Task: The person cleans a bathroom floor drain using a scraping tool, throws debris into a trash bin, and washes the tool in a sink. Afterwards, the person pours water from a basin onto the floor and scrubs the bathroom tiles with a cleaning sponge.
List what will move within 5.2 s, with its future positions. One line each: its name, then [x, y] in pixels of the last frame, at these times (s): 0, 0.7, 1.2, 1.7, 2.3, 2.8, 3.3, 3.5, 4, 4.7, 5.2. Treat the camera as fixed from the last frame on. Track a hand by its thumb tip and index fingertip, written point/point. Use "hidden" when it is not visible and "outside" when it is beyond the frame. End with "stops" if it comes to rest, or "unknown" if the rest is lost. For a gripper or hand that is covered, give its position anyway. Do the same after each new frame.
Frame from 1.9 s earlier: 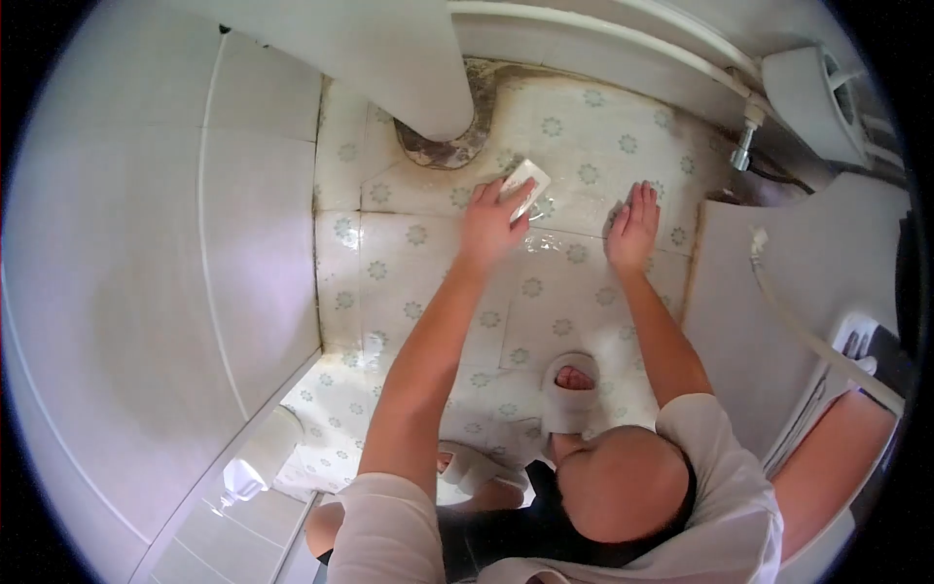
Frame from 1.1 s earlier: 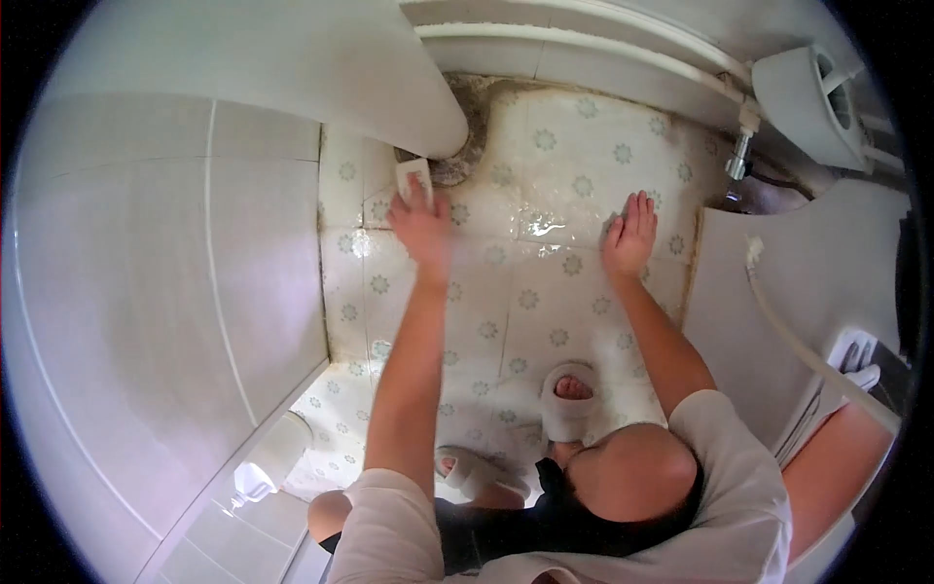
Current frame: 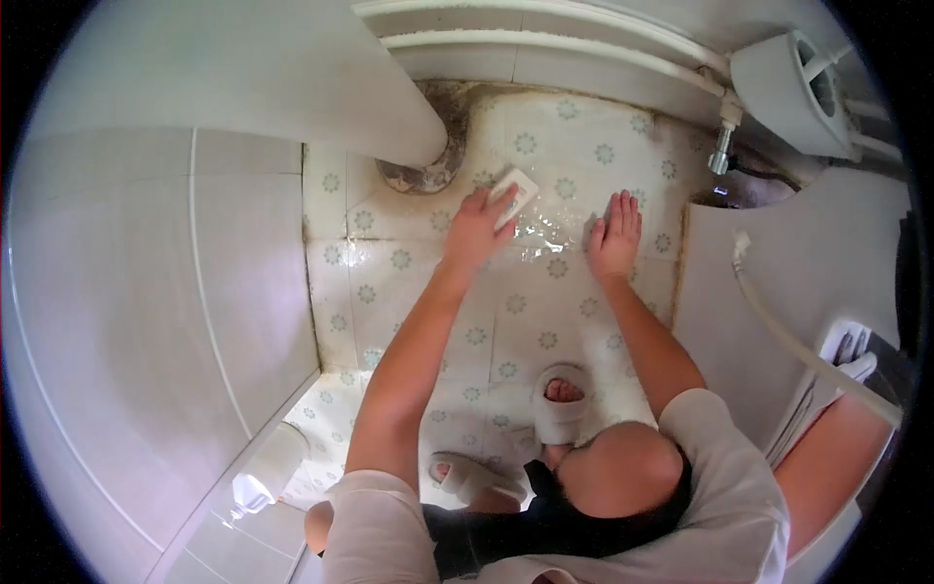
white cleaning sponge: [511, 196] [534, 257] [507, 263] [375, 262] [316, 246] [469, 272] [437, 308] [391, 318] [309, 260] [318, 322] [326, 362]
left hand: [510, 225]/[512, 189] [516, 278]/[531, 245] [507, 291]/[498, 256] [402, 283]/[381, 261] [337, 254]/[310, 243] [476, 305]/[469, 279] [443, 331]/[435, 307] [405, 341]/[390, 319] [326, 273]/[314, 255] [328, 345]/[323, 323] [342, 395]/[324, 371]

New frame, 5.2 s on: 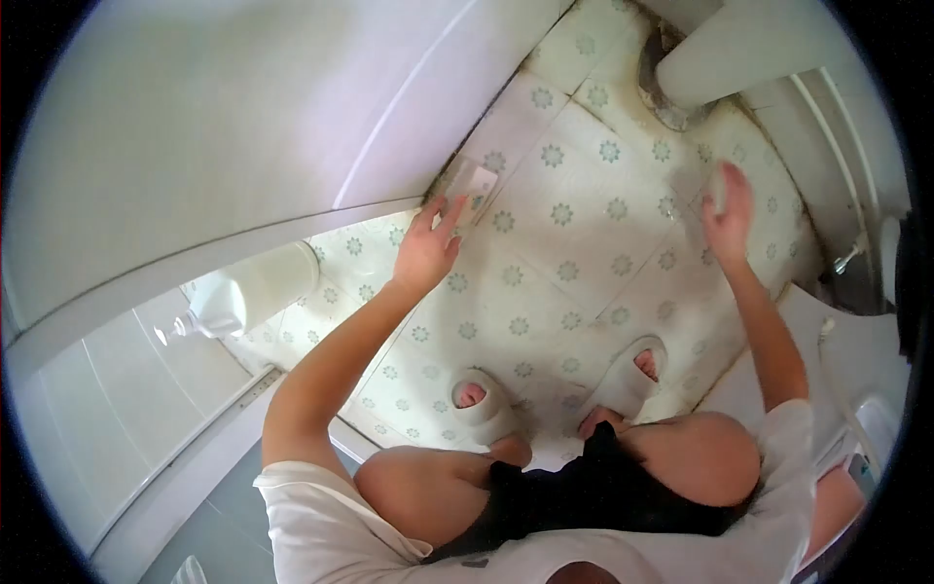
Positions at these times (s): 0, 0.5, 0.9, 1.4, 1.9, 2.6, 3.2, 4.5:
white cleaning sponge: [468, 190] [460, 198] [590, 69] [439, 235] [492, 141] [460, 214] [431, 236] [422, 260]
left hand: [452, 241]/[461, 198] [404, 276]/[393, 246] [394, 293]/[374, 268] unknown
right hand: [709, 194]/[719, 164] [489, 201]/[451, 178] [588, 78]/[625, 63] [452, 254]/[438, 216] [495, 166]/[505, 126] [477, 241]/[465, 201] [450, 249]/[426, 222] [552, 177]/[542, 158]

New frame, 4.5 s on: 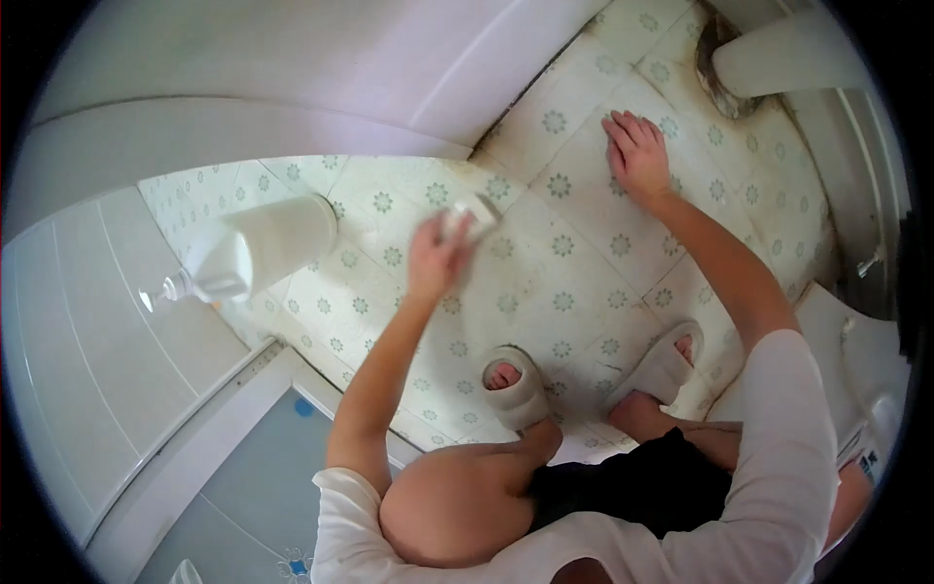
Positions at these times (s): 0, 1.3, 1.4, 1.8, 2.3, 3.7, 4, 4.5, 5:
white cleaning sponge: [468, 220] [515, 244] [547, 274] [368, 216] [467, 216] [572, 270] [489, 179] [580, 138] [625, 191]
left hand: [463, 244]/[469, 215] [518, 271]/[518, 241] [539, 294]/[545, 264] [389, 226]/[360, 209] [475, 243]/[463, 213] [564, 295]/[576, 263] [503, 210]/[487, 177] [580, 168]/[580, 132] [615, 211]/[635, 186]
right hand: [617, 143]/[609, 122] [615, 143]/[609, 123] [614, 144]/[609, 123] [613, 142]/[608, 123] [615, 143]/[611, 126] [612, 144]/[611, 126] [651, 141]/[648, 117] [746, 201]/[757, 182] [724, 289]/[741, 283]

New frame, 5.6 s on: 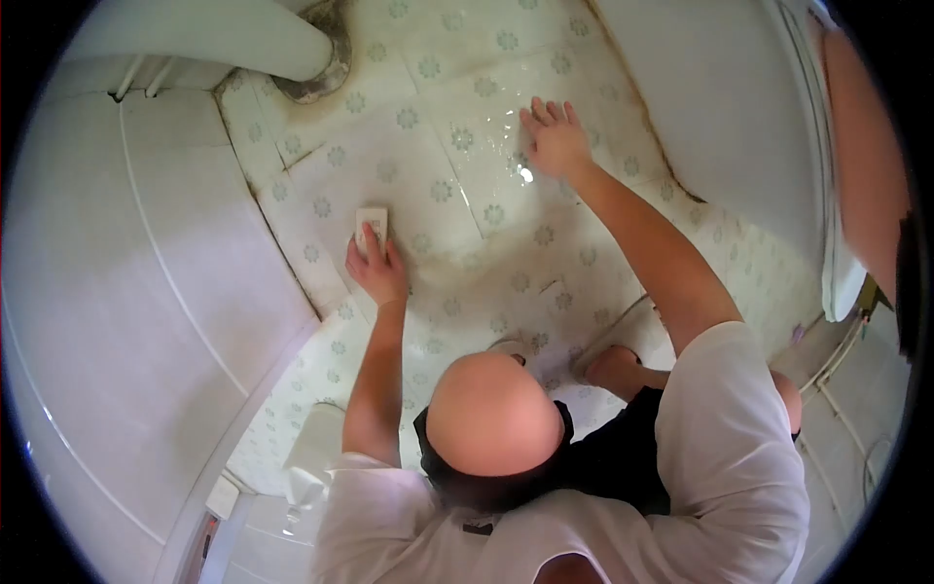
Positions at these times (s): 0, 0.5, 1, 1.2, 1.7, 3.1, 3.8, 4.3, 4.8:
white cleaning sponge: [371, 231] [504, 205] [381, 129] [537, 148] [347, 88] [599, 145] [591, 100] [382, 81] [374, 44]
left hand: [389, 243]/[367, 225] [512, 233]/[504, 200] [402, 142]/[378, 117] [538, 178]/[544, 145] [367, 105]/[338, 81] [578, 162]/[593, 130] [588, 132]/[599, 103] [404, 93]/[373, 75] [398, 51]/[367, 36]
right hand: [537, 144]/[527, 112] [555, 149]/[530, 111] [558, 156]/[542, 122] [605, 169]/[609, 131] [623, 184]/[651, 141] unknown

